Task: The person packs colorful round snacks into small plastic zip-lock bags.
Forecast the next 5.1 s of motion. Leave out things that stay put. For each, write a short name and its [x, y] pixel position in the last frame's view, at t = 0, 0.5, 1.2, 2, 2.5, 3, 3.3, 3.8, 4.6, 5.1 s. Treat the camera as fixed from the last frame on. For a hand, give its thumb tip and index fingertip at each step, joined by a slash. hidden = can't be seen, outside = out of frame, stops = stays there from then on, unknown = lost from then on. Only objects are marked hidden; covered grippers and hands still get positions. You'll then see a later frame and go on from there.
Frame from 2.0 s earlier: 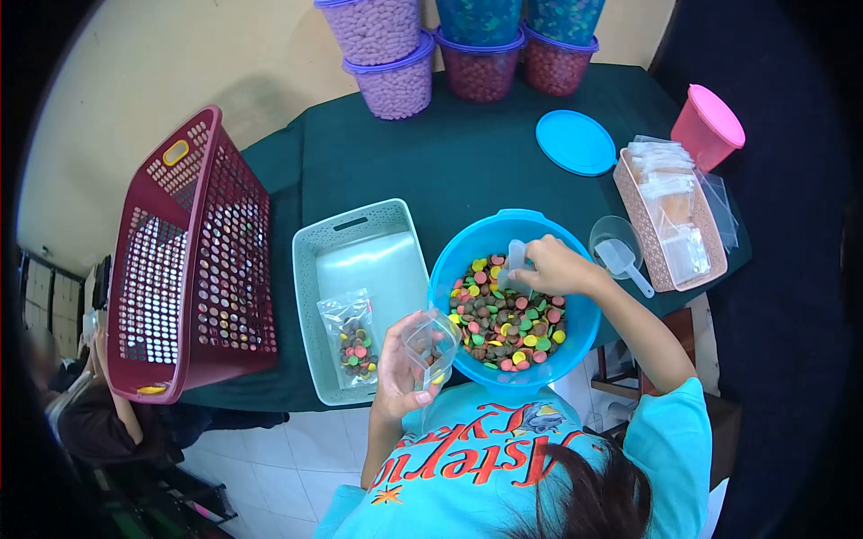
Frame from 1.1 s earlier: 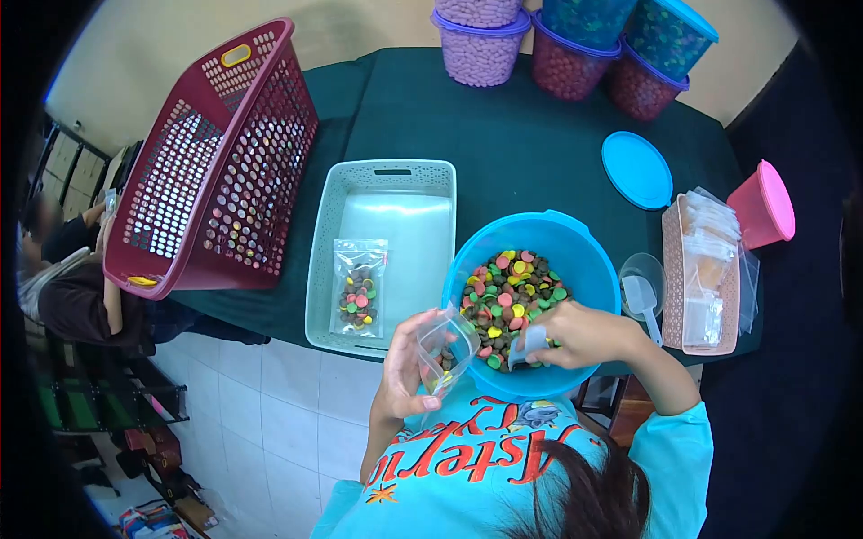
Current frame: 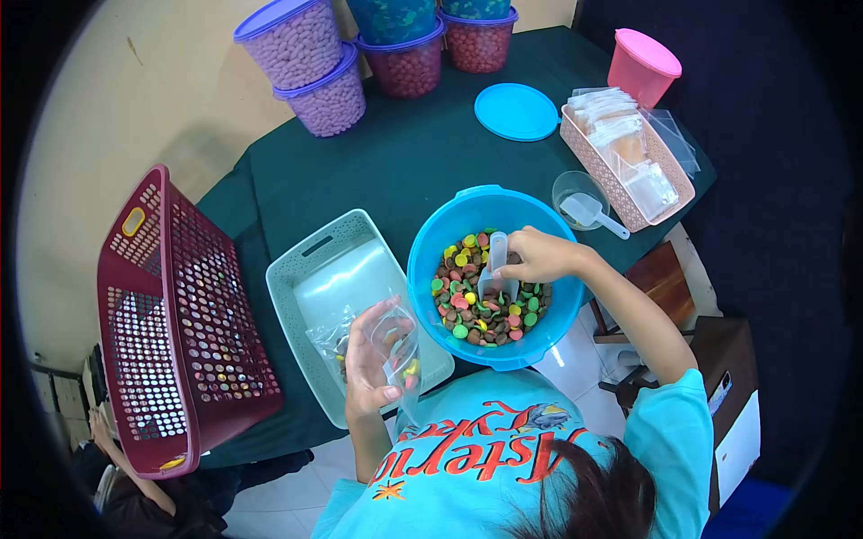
translucent plastic scoop: [496, 269] [488, 293] [482, 266] [500, 278] [497, 283] [510, 299] [504, 305] [484, 291] [450, 249] [479, 238]
small clear zip-lock bag: [395, 353] [378, 363] [408, 405] [413, 373] [393, 341] [396, 342] [417, 350] [439, 371] [427, 362] [393, 358]
left hand: [398, 392]/[379, 301] [390, 402]/[353, 318] [443, 436]/[366, 383] [439, 414]/[378, 346] [406, 385]/[374, 301] [408, 385]/[379, 299] [434, 394]/[388, 312] [472, 404]/[397, 346] [460, 396]/[389, 335] [421, 394]/[362, 325]
right hand: [500, 273]/[496, 266] [481, 281]/[477, 271] [490, 266]/[477, 250] [500, 276]/[488, 261] [502, 283]/[503, 270] [507, 295]/[500, 285] [499, 291]/[491, 289] [488, 263]/[475, 270] [463, 217]/[455, 226] [498, 215]/[486, 226]

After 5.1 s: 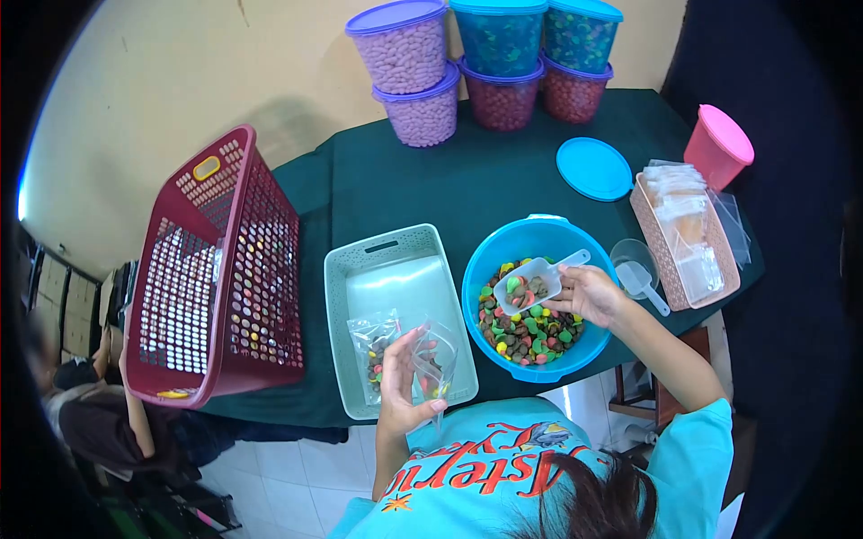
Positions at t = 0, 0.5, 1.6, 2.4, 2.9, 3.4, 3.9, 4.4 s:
translucent plastic scoop: [534, 282] [532, 289] [550, 310] stops
small clear zip-lock bag: [430, 367] [460, 354] [493, 338] [491, 386] [375, 407] [372, 412] [380, 418] [396, 408]
left hand: [446, 405]/[411, 330] [483, 391]/[434, 317] [513, 345]/[444, 302] [449, 364]/[449, 366] [341, 381]/[346, 379] [347, 380]/[351, 381] [341, 381]/[355, 379] [354, 371]/[370, 368]
right hand: [558, 266]/[544, 272] [558, 261]/[550, 259] [525, 307]/[520, 310] [494, 340]/[494, 347] [358, 375]/[359, 376] [360, 380]/[361, 382] [388, 383]/[391, 386] [404, 362]/[401, 363]

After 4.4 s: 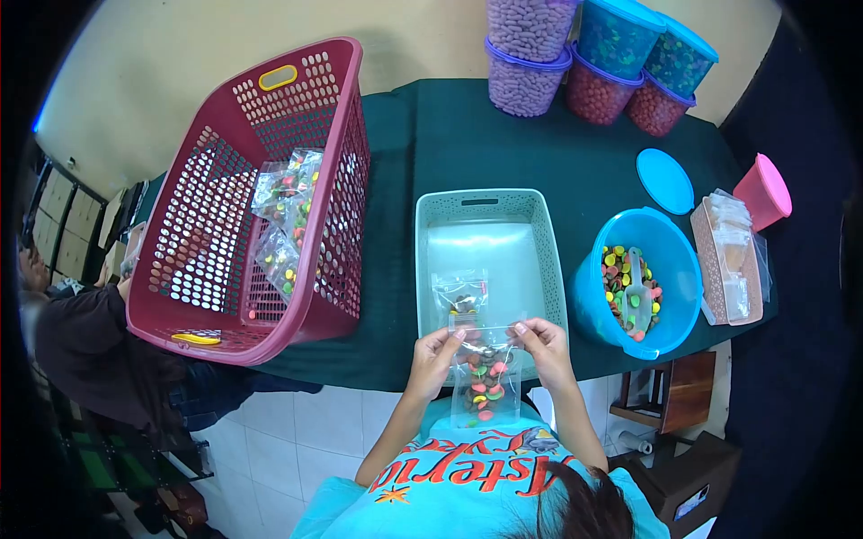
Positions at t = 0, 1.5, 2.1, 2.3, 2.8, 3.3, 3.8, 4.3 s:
small clear zip-lock bag: [485, 376] [518, 322] [505, 318] stops
left hand: [460, 330]/[475, 329] [470, 291]/[476, 282] [484, 342]/[482, 301] [483, 343]/[481, 302] [469, 357]/[473, 309] [484, 369]/[479, 339] [513, 422]/[516, 366] [655, 486]/[660, 451]
right hand: [518, 326]/[509, 328] [539, 279]/[531, 287] [497, 332]/[502, 295] [495, 337]/[502, 299] [502, 353]/[496, 303] [498, 357]/[496, 303] [506, 395]/[512, 353] [645, 480]/[659, 452]

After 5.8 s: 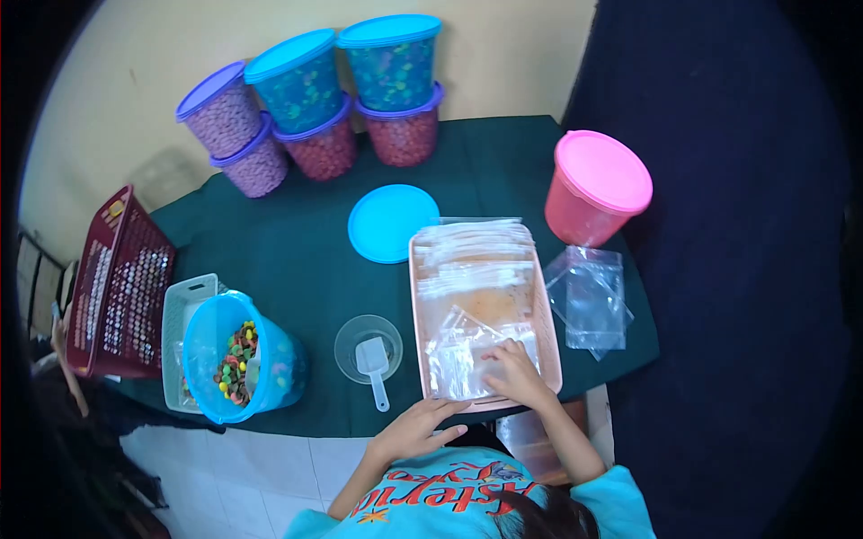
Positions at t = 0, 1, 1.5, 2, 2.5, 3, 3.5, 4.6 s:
small clear zip-lock bag: [472, 361] [354, 483] [243, 527] [207, 508] [172, 442] [150, 398] [150, 374] [171, 390]
left hand: [463, 431]/[469, 403] [298, 484]/[340, 437] outside/[234, 493] [181, 515]/[201, 472] [159, 459]/[175, 418] [135, 424]/[162, 377] [140, 386]/[146, 376] [186, 420]/[166, 361]
right hand: [488, 378]/[487, 355] [361, 455]/[353, 450] [247, 519]/[228, 502] [215, 500]/[189, 489] [181, 447]/[172, 441] [157, 404]/[153, 400] [163, 397]/[165, 391] [165, 390]/[170, 385]

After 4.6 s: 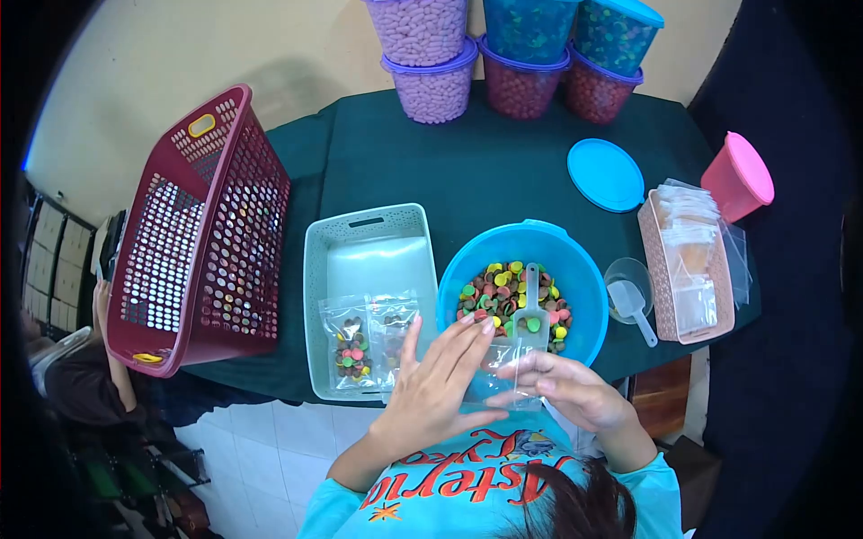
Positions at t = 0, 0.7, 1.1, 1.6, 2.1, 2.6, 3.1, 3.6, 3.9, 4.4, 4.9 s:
translucent plastic scoop: [531, 318] [529, 331] [543, 323] [500, 271] [512, 300] [503, 269] [484, 287] [530, 335] [539, 324] [550, 284] [565, 313]
small clear zip-lock bag: [506, 377] [476, 395] [467, 392] [452, 404] [450, 398] [453, 402] [465, 389] [473, 392] [464, 389] [499, 333] [520, 331]
left hand: [499, 417]/[489, 329] [512, 425]/[457, 361] [492, 428]/[455, 359] [459, 451]/[461, 361] [446, 442]/[460, 360] [453, 448]/[458, 361] [487, 431]/[458, 355] [507, 422]/[460, 353] [499, 422]/[445, 357] [519, 370]/[478, 301] [550, 370]/[527, 276]
right hand: [541, 378]/[501, 369] [543, 317]/[529, 305] [573, 326]/[566, 311] [532, 276]/[521, 256] [540, 322]/[537, 295] [536, 274]/[528, 262] [512, 286]/[496, 270] [537, 324]/[536, 321] [545, 299]/[554, 302] [577, 246]/[597, 257] [596, 282]/[621, 282]

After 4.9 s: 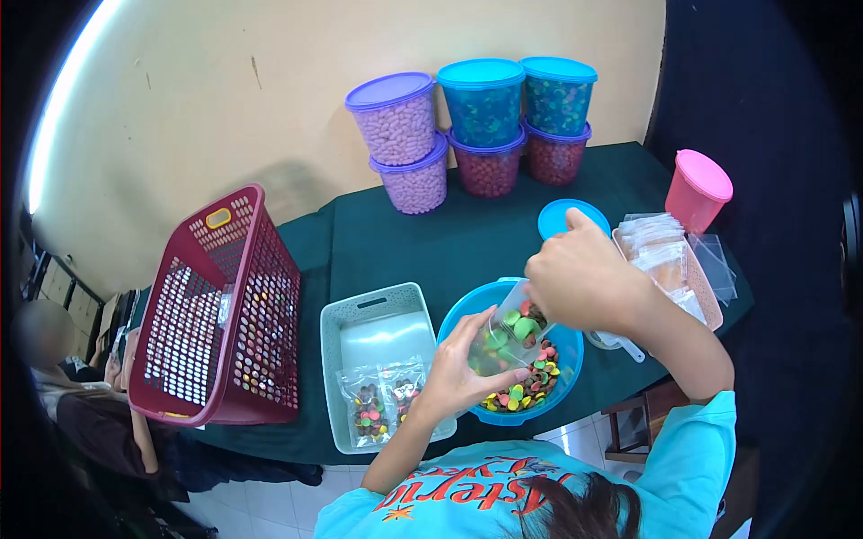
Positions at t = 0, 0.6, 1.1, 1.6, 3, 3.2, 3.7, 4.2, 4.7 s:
translucent plastic scoop: [519, 323] [541, 240] [504, 347] [481, 335] [513, 337] [505, 355] [528, 376] [510, 363] [491, 349]
small clear zip-lock bag: [496, 350] [456, 340] [431, 438] [449, 444] [460, 387] [485, 383] [480, 383] [494, 401] [487, 403]
left hand: [525, 375]/[495, 311] [488, 360]/[450, 299] [387, 450]/[424, 389] [407, 453]/[439, 398] [484, 414]/[436, 363] [517, 403]/[467, 352] [514, 394]/[445, 361] [471, 382]/[447, 369] [453, 382]/[455, 377]
right hand: [537, 297]/[558, 294] [564, 200]/[589, 206] [503, 333]/[510, 331] [491, 325]/[491, 320] [521, 308]/[537, 313] [513, 326]/[533, 321] [519, 332]/[519, 320] [511, 351]/[506, 359] [505, 359]/[484, 359]

